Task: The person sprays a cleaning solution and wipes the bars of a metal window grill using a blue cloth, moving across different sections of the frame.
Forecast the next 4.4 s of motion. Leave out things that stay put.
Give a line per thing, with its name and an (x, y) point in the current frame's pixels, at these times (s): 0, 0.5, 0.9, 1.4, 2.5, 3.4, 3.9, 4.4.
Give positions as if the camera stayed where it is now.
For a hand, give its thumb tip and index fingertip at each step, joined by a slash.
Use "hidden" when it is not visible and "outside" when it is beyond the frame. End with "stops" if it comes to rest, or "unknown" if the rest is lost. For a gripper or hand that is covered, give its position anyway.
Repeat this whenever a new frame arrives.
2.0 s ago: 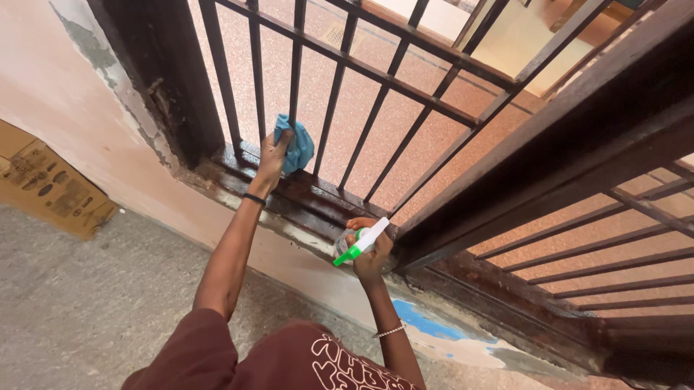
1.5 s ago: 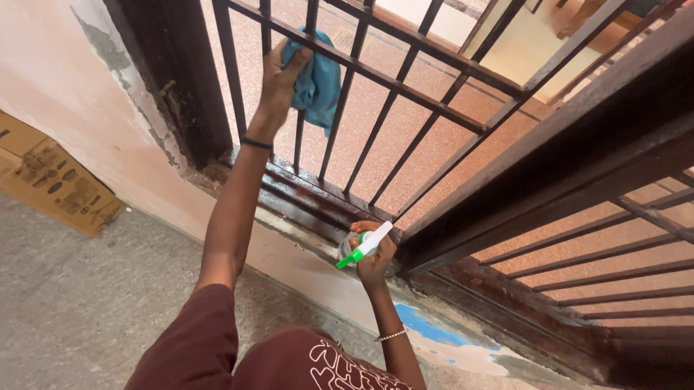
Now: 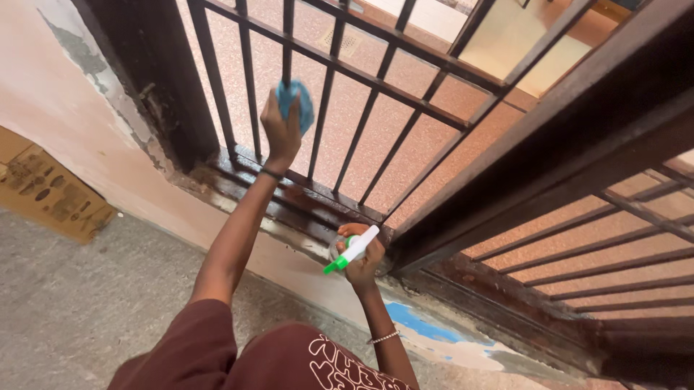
blue cloth: (295, 105) (320, 94) (323, 90) (316, 151) (329, 164) (387, 127) (333, 100) (315, 107)
clear spray bottle with white and green trigger: (346, 250) (339, 249) (342, 252) (342, 260) (347, 297) (497, 325) (503, 320) (503, 317)
left hand: (297, 98)/(293, 93) (314, 85)/(314, 71) (319, 86)/(319, 86) (314, 138)/(310, 144) (337, 156)/(329, 149) (373, 100)/(384, 107) (368, 108)/(370, 99) (317, 103)/(315, 103)
right hand: (338, 241)/(347, 234) (325, 242)/(336, 236) (323, 245)/(336, 240) (326, 254)/(338, 248) (333, 290)/(341, 280) (513, 314)/(523, 314) (509, 302)/(515, 295) (515, 296)/(518, 292)

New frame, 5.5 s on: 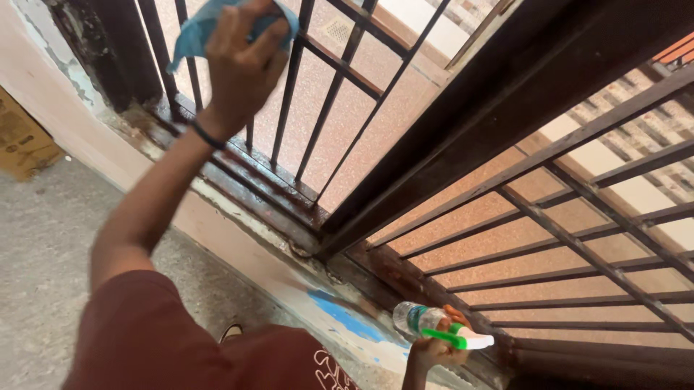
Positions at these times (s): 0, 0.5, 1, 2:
blue cloth: (222, 27) (276, 52) (279, 65) (327, 67)
left hand: (274, 41)/(284, 28) (329, 75)/(339, 66) (337, 88)/(340, 80) (354, 98)/(360, 93)
right hand: (447, 317)/(458, 317) (459, 316)/(465, 319) (449, 327)/(463, 328) (452, 327)/(459, 333)

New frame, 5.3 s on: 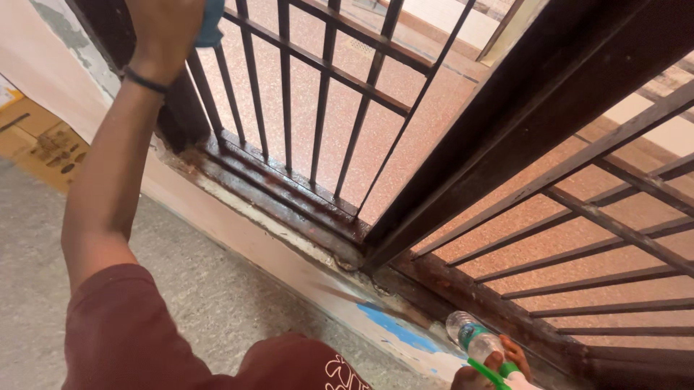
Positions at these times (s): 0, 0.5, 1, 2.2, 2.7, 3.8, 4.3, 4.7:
blue cloth: hidden hidden (293, 8) (331, 130) (349, 127) (449, 122) (388, 210) (417, 149)
clear spray bottle with white and green trigger: (484, 347) (482, 352) (485, 352) (479, 353) (488, 357) (431, 302) (439, 299) (441, 325)
right hand: (501, 342)/(515, 348) (496, 356)/(507, 359) (503, 358)/(515, 360) (497, 340)/(505, 341) (504, 358)/(515, 362) (436, 292)/(449, 276) (430, 297)/(438, 279) (437, 320)/(443, 300)

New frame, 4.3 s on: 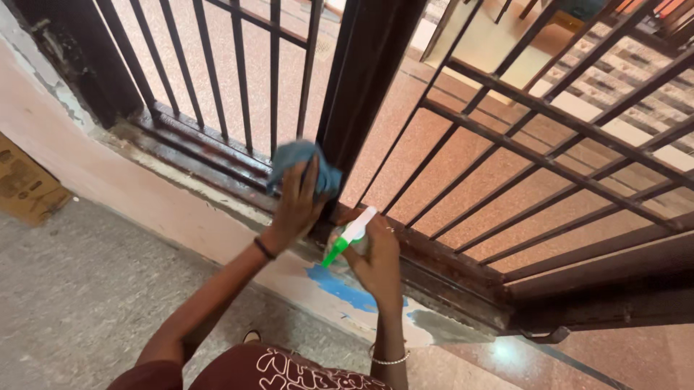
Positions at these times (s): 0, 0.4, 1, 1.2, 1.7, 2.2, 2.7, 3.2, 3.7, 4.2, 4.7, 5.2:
blue cloth: (303, 168) (305, 92) (299, 112) (288, 161) (235, 266) (223, 208) (247, 215) (251, 238) (257, 108) (320, 138) (337, 81) (295, 187)
clear spray bottle with white and green trigger: (347, 241) (350, 263) (316, 258) (315, 253) (260, 227) (248, 199) (271, 214) (285, 229) (287, 247) (299, 245) (294, 240) (291, 240)
left hand: (333, 189)/(318, 156) (347, 124)/(323, 81) (338, 155)/(319, 115) (293, 171)/(309, 140) (208, 252)/(274, 221) (225, 241)/(238, 181) (243, 260)/(255, 206) (251, 262)/(262, 224) (262, 164)/(258, 116) (333, 180)/(333, 149) (359, 126)/(318, 70) (288, 205)/(294, 175)
right hand: (339, 240)/(345, 221) (345, 259)/(351, 241) (334, 245)/(341, 234) (359, 243)/(360, 235) (286, 189)/(280, 169) (246, 190)/(296, 186) (241, 200)/(311, 162) (270, 213)/(305, 184) (284, 227)/(296, 212) (307, 226)/(328, 204) (303, 217)/(326, 194) (290, 217)/(305, 197)

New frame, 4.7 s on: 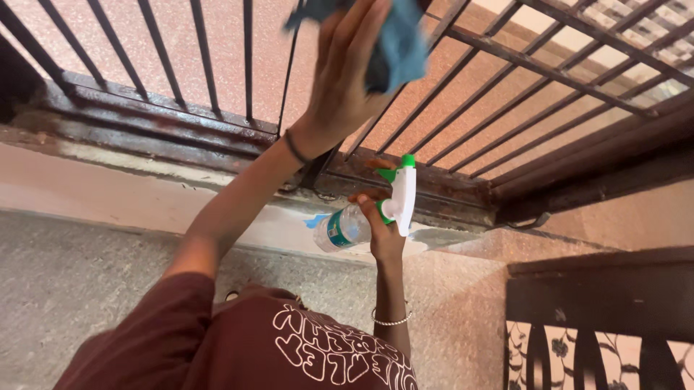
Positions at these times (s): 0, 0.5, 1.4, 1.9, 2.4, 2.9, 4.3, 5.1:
blue cloth: (382, 38) (312, 156) (335, 133) (336, 16) (302, 106) (293, 21) outside outside
clear spray bottle with white and green trigger: (358, 223) (349, 222) (360, 220) (361, 219) (371, 231) (367, 233) (361, 238) (353, 242)
left hand: (402, 85)/(371, 31) (307, 176)/(311, 144) (345, 172)/(342, 128) (341, 32)/outside (303, 116)/(289, 93) (295, 43)/(271, 17) outside outside
right hand: (361, 198)/(376, 167) (342, 200)/(350, 174) (365, 195)/(382, 165) (363, 200)/(386, 162) (373, 207)/(396, 171) (367, 208)/(389, 173) (364, 217)/(387, 177) (352, 215)/(373, 176)

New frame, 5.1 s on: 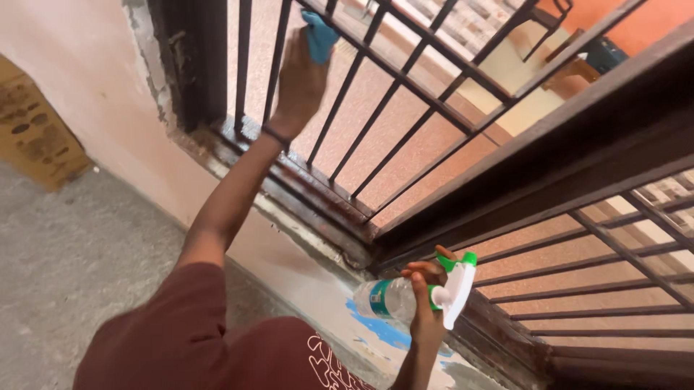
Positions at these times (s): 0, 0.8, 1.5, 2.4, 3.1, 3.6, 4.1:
blue cloth: (319, 36) (188, 161) (257, 8) (291, 94) (282, 32) (238, 64) (274, 95)
clear spray bottle with white and green trigger: (406, 298) (279, 254) (285, 261) (354, 314) (349, 322) (350, 325) (324, 316)
left hand: (326, 52)/(302, 26) (203, 168)/(191, 157) (271, 33)/(266, 22) (293, 107)/(291, 85) (283, 49)/(270, 28) (242, 84)/(221, 47) (288, 106)/(272, 86)
right hand: (414, 274)/(441, 249) (262, 229)/(274, 210) (273, 240)/(280, 210) (343, 289)/(358, 262) (337, 298)/(347, 269) (339, 301)/(347, 270) (317, 294)/(331, 265)

